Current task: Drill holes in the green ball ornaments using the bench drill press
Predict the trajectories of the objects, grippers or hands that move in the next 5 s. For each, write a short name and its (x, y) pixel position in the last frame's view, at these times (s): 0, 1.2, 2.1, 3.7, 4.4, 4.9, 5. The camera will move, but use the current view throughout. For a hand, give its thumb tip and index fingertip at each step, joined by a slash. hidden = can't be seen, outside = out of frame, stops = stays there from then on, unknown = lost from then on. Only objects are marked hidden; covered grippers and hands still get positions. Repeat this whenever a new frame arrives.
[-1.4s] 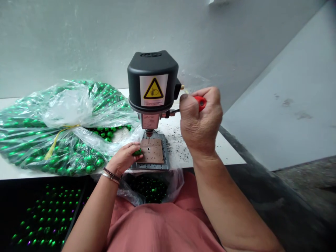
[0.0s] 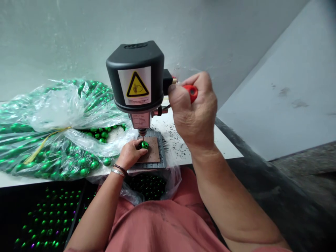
drill press lever with red knob: (190, 93) (177, 143) (189, 98) (187, 111) stops
left hand: (146, 149)/(146, 140) (147, 150)/(146, 140) (106, 136)/(105, 133) (132, 154)/(131, 143) (139, 157)/(137, 149) (138, 148)/(136, 141) (140, 150)/(137, 143)
right hand: (172, 86)/(182, 95) (168, 138)/(171, 137) (172, 89)/(178, 97) (173, 101)/(178, 106) stops

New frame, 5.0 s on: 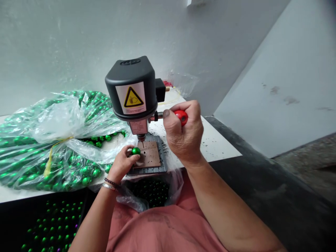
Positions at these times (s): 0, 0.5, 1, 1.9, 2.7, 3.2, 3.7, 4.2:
drill press lever with red knob: (180, 118) (181, 118) (181, 127) (179, 134) (178, 98) (179, 95) stops
green ball ornament: (135, 152) (142, 151) (144, 151) (144, 151) (142, 152) (151, 205) hidden hidden
green ball ornament: hidden hidden hidden hidden hidden (132, 166) (138, 157) (140, 151)
left hand: (140, 155)/(137, 148) (145, 155)/(142, 149) (146, 155)/(143, 147) (146, 155)/(143, 151) (145, 157)/(142, 150) (130, 151)/(138, 157) (142, 160)/(140, 153) (143, 152)/(142, 149)
right hand: (166, 112)/(172, 114) (167, 112)/(172, 114) (166, 122)/(173, 123) (167, 127)/(172, 130) (167, 94)/(173, 103) (166, 89)/(176, 99) (163, 90)/(175, 98) (163, 90)/(176, 99)

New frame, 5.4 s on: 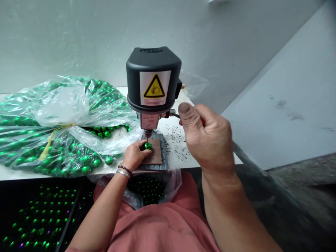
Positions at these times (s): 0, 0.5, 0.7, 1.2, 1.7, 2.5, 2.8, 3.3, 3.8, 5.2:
drill press lever with red knob: (200, 122) (192, 137) (191, 140) (191, 138) (203, 103) (203, 108) (201, 78) (197, 70) stops
green ball ornament: (148, 147) (148, 147) (148, 148) (148, 147) (147, 194) hidden hidden hidden hidden hidden
green ball ornament: hidden hidden hidden hidden hidden hidden (133, 152) (139, 164) (143, 164) (148, 147)
green ball ornament: hidden hidden hidden hidden hidden hidden (127, 160) (130, 174) (133, 176) hidden
left hand: (150, 151)/(148, 141) (150, 150)/(148, 141) (150, 150)/(148, 141) (150, 151)/(148, 141) (125, 140)/(126, 136) (116, 129)/(116, 126) (126, 143)/(135, 141) (137, 158)/(143, 162) (140, 162)/(142, 155) (149, 150)/(147, 141)
right hand: (183, 109)/(186, 130) (182, 128)/(180, 116) (181, 131)/(178, 121) (184, 128)/(179, 119) (187, 91)/(178, 94) (189, 95)/(181, 99) (186, 70)/(187, 87) (184, 63)/(192, 78) (186, 62)/(193, 78) (188, 60)/(198, 77)

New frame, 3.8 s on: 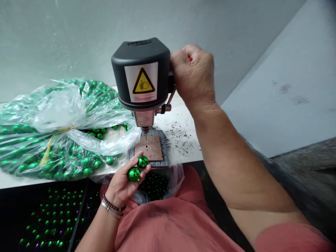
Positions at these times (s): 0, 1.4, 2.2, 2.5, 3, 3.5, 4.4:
drill press lever with red knob: (189, 59) (190, 59) (189, 131) (187, 134) (187, 134) (196, 92) (196, 94)
green ball ornament: (142, 162) (147, 144) (147, 145) (147, 144) (147, 144) (150, 187) hidden
green ball ornament: (134, 175) hidden hidden hidden hidden hidden (137, 148)
left hand: (139, 161)/(141, 153) (149, 147)/(146, 139) (150, 148)/(147, 142) (149, 148)/(146, 140) (150, 148)/(147, 141) (151, 169)/(148, 159) (138, 147)/(137, 140)
right hand: (175, 52)/(184, 69) (177, 51)/(189, 68) (177, 121)/(174, 114) (177, 127)/(173, 116) (177, 125)/(173, 116) (181, 80)/(171, 83) (180, 83)/(172, 84)

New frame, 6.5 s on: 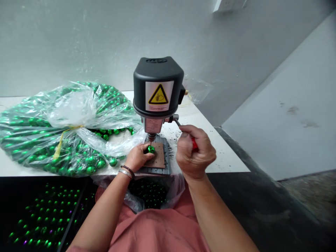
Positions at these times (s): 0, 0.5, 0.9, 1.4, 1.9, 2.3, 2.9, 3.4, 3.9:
drill press lever with red knob: (193, 143) (203, 124) (205, 92) (206, 93) (206, 98) (207, 100) (206, 104) stops
green ball ornament: (151, 150) (150, 151) (146, 180) hidden hidden hidden hidden hidden hidden
left hand: (153, 155)/(154, 148) (153, 154)/(153, 147) (147, 180)/(150, 163) (87, 143)/(65, 148) (85, 148)/(71, 151) (103, 131)/(102, 123) (122, 140)/(122, 132) (119, 143)/(119, 144) (127, 142)/(129, 137)
right hand: (183, 136)/(180, 127) (191, 112)/(185, 107) (189, 83)/(181, 90) (190, 80)/(181, 86) (190, 85)/(182, 87) (191, 90)/(184, 89) (191, 92)/(184, 93) (192, 92)/(185, 94) (192, 93)/(185, 98)

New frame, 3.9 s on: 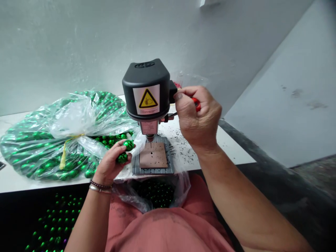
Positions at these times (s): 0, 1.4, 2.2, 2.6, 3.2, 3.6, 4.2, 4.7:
drill press lever with red knob: (195, 105) (197, 105) (197, 115) (192, 135) (189, 142) (183, 149) (197, 107) (197, 109)
green ball ornament: (128, 146) (147, 150) (151, 151) (152, 151) (152, 151) (151, 152) (154, 174) hidden
green ball ornament: (122, 157) hidden hidden hidden hidden hidden hidden (142, 154)
left hand: (126, 147)/(129, 141) (150, 152)/(149, 148) (155, 154)/(152, 151) (154, 154)/(151, 154) (155, 154)/(151, 153) (154, 155)/(152, 153) (154, 177)/(156, 164) (145, 155)/(146, 149)
right hand: (180, 94)/(175, 98) (183, 95)/(180, 102) (182, 106)/(178, 110) (179, 126)/(175, 120) (178, 135)/(176, 126) (176, 143)/(172, 136) (180, 95)/(174, 100) (180, 98)/(175, 102)

